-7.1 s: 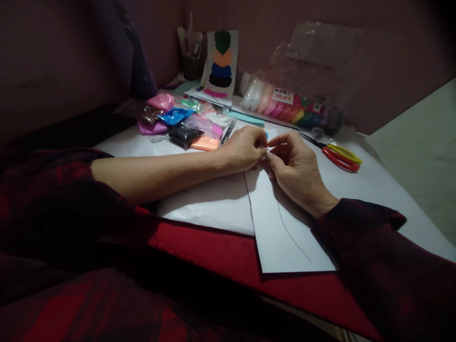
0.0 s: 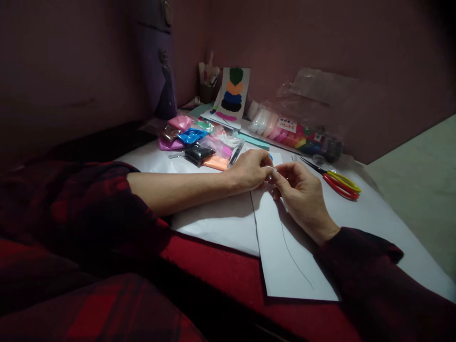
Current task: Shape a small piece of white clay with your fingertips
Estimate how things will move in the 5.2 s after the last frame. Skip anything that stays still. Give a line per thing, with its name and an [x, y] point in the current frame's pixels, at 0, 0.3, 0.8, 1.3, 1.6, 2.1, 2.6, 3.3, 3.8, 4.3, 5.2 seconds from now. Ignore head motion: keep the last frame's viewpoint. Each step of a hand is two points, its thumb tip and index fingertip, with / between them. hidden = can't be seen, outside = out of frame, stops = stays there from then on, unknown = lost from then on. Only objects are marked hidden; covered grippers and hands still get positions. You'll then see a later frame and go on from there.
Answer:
left hand: [271, 171]/[271, 171] [272, 170]/[273, 169] [275, 169]/[275, 171] [277, 169]/[274, 170] [276, 165]/[275, 169] [279, 162]/[275, 169] [293, 163]/[276, 169] [284, 168]/[277, 168] [279, 167]/[278, 165] [281, 168]/[277, 165] [286, 162]/[277, 166]
right hand: [270, 172]/[275, 174] [270, 172]/[275, 177] [274, 169]/[279, 175] [272, 169]/[274, 178] [274, 168]/[276, 180] [277, 168]/[279, 172] [274, 171]/[279, 173] [275, 168]/[278, 170] [274, 169]/[280, 164] [277, 167]/[280, 170] [276, 168]/[281, 169]

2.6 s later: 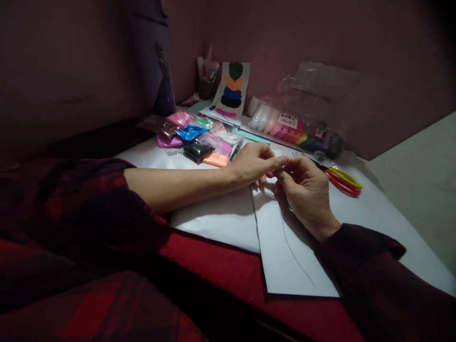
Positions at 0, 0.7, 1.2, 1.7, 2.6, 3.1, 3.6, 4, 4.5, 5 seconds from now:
left hand: [293, 159]/[276, 165] [285, 164]/[277, 164] [279, 163]/[278, 161] [281, 164]/[277, 162] [287, 158]/[277, 162] [284, 161]/[279, 160] [284, 166]/[279, 170] [276, 163]/[277, 164] [282, 158]/[278, 161] [286, 162]/[282, 159]
right hand: [274, 167]/[279, 170] [275, 164]/[278, 167] [274, 166]/[280, 161] [277, 164]/[280, 167] [276, 165]/[281, 166] [278, 164]/[283, 162] stops

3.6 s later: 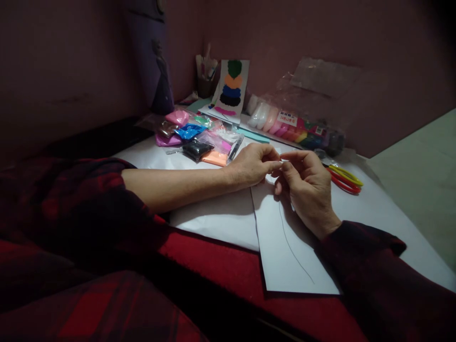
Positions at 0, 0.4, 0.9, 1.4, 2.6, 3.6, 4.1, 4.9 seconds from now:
small piece of white clay: [282, 163] [278, 163] [275, 165] [276, 164] [272, 168] [269, 171] [269, 172] hidden
left hand: [283, 164]/[278, 168] [276, 161]/[276, 162] [282, 156]/[277, 159] [285, 160]/[281, 157] [274, 166]/[273, 165] [268, 168]/[272, 166] stops
right hand: [280, 160]/[284, 159] [273, 164]/[282, 159] [277, 163]/[280, 160] [277, 160]/[283, 161] [271, 166]/[275, 166] [269, 169]/[272, 170] stops

